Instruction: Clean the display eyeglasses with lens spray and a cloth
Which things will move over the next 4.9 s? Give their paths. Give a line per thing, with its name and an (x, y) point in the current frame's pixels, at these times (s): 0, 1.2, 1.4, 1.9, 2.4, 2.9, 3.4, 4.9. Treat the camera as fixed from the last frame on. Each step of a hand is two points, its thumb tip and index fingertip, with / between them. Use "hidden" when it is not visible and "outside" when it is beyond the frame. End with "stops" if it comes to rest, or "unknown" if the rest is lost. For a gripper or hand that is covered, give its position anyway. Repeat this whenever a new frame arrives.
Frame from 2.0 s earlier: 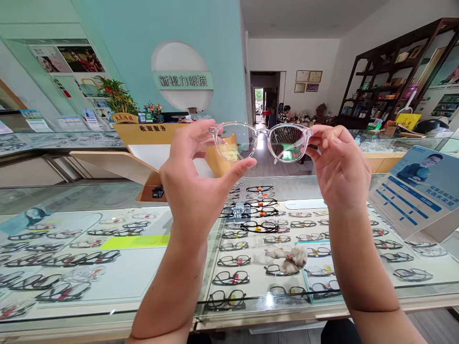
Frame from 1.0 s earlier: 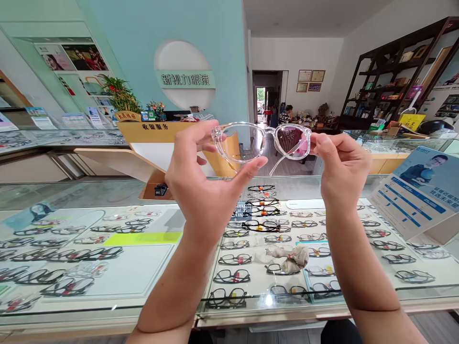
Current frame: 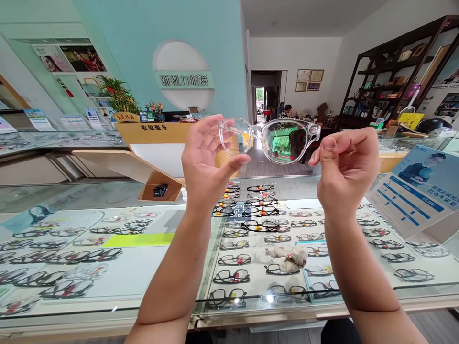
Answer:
clear-framed eyeglasses: (267, 139) (263, 136) (265, 137) (268, 138) (271, 141) (274, 143) (271, 145) (231, 172)
left hand: (250, 167)/(223, 117) (263, 172)/(209, 119) (266, 169)/(216, 119) (262, 170)/(213, 114) (266, 170)/(226, 121) (268, 174)/(229, 123) (259, 174)/(229, 125) (218, 174)/(235, 189)
right hand: (322, 143)/(332, 153) (318, 139)/(316, 126) (315, 141)/(309, 126) (324, 136)/(314, 134) (327, 139)/(317, 134) (331, 140)/(316, 132) (322, 138)/(309, 142) (233, 192)/(232, 190)

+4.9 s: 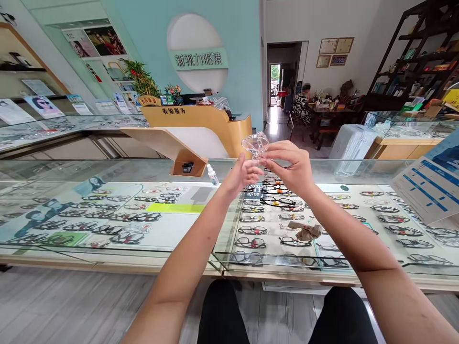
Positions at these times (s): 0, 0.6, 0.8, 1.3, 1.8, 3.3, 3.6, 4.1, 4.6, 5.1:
clear-framed eyeglasses: (255, 146) (232, 186) (232, 189) (231, 193) (241, 196) stops
black-framed eyeglasses: hidden hidden hidden hidden (247, 189) (280, 170) (282, 169) (281, 168) (287, 172) (280, 169)
left hand: (243, 148)/(256, 165) (224, 171)/(222, 173) (229, 171)/(229, 173) (236, 187)/(239, 185) (240, 189)/(242, 188) (283, 173)/(276, 173) (286, 178)/(279, 172) (284, 177)/(278, 171) (289, 182)/(286, 176) (286, 177)/(280, 174)
right hand: (260, 162)/(259, 161) (239, 203)/(243, 199) (237, 206)/(239, 201) (235, 202)/(242, 201) (298, 173)/(298, 172) (282, 177)/(282, 181) (285, 176)/(284, 180) (304, 163)/(302, 165) (290, 171)/(307, 155) (299, 176)/(300, 155)

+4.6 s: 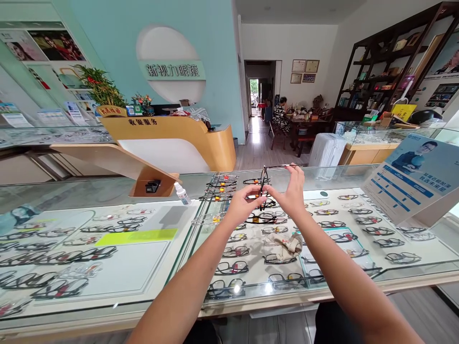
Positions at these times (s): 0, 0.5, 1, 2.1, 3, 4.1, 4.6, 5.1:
black-framed eyeglasses: (264, 186) (257, 183) (259, 182) (274, 182) (266, 185) (265, 186) (272, 181) (273, 180)
small white spray bottle: (182, 194) (182, 194) (182, 194) (182, 194) (237, 187) (242, 191) (201, 178) (178, 195)
left hand: (267, 197)/(264, 190) (263, 193)/(257, 189) (263, 195)/(252, 185) (189, 178)/(184, 183) (242, 178)/(244, 184) (254, 188)/(248, 193) (209, 180)/(204, 178) (190, 184)/(184, 188)
right hand: (267, 185)/(283, 167) (277, 189)/(276, 167) (260, 192)/(256, 186) (272, 181)/(274, 192) (265, 186)/(259, 192) (266, 186)/(256, 191) (274, 180)/(264, 183) (277, 179)/(267, 181)

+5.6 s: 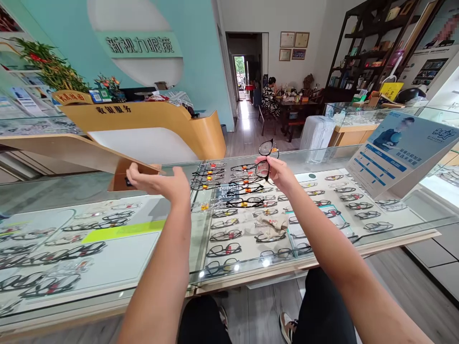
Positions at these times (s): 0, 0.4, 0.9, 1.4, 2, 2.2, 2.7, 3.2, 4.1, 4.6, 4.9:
black-framed eyeglasses: (265, 159) (268, 156) (267, 158) (260, 164) (257, 163) (255, 164) (247, 171) (250, 170) (250, 167) (250, 167) (247, 170)
beige cleaning cloth: (272, 226) (272, 226) (260, 196) (245, 184) (245, 181) (247, 182) (250, 197) (248, 194) (246, 192) (247, 187) (242, 190)
right hand: (266, 157)/(258, 160) (270, 155)/(261, 157) (270, 154)/(261, 158) (264, 161)/(254, 167) (258, 163)/(249, 163) (255, 165)/(247, 166) (248, 171)/(239, 175) (251, 169)/(243, 175) (250, 167)/(238, 171) (250, 167)/(238, 171) (246, 170)/(234, 172)

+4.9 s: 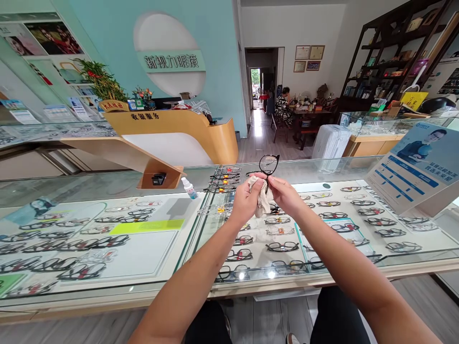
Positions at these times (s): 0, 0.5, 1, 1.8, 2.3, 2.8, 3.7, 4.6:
black-framed eyeglasses: (268, 176) (269, 174) (269, 174) (265, 187) (265, 189) (265, 188) (262, 189) (267, 178)
beige cleaning cloth: (260, 195) (265, 193) (253, 185) (252, 187) (256, 187) (257, 183) (255, 181) (249, 181)
left hand: (265, 179)/(264, 188) (274, 188)/(269, 182) (250, 171)/(257, 181) (255, 173)/(255, 180) (264, 180)/(256, 181) (265, 184)/(258, 178) (263, 183)/(257, 179) (238, 159)/(254, 161)
right hand: (267, 177)/(255, 177) (269, 175)/(257, 176) (273, 174)/(263, 181) (265, 184)/(262, 196) (262, 187)/(262, 199) (265, 186)/(264, 198) (262, 185)/(259, 197) (270, 176)/(263, 184)

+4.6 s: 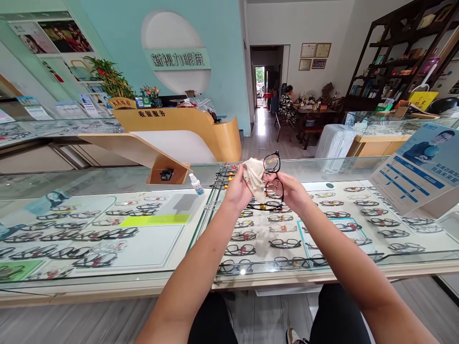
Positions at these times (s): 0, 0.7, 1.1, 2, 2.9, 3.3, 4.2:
black-framed eyeglasses: (273, 175) (265, 184) (276, 175) (261, 183) (282, 187) (274, 115) (270, 106)
beige cleaning cloth: (255, 178) (258, 175) (256, 175) (242, 173) (256, 189) (227, 140) (218, 131)
left hand: (245, 156)/(260, 158) (251, 164)/(257, 156) (243, 160)/(252, 152) (230, 158)/(236, 149) (276, 193)/(268, 165) (267, 136)/(226, 100) (256, 124)/(229, 91)
right hand: (277, 173)/(269, 180) (263, 189)/(263, 191) (273, 178)/(272, 182) (256, 193)/(258, 198) (280, 186)/(283, 203) (307, 135)/(317, 105) (301, 124)/(311, 95)

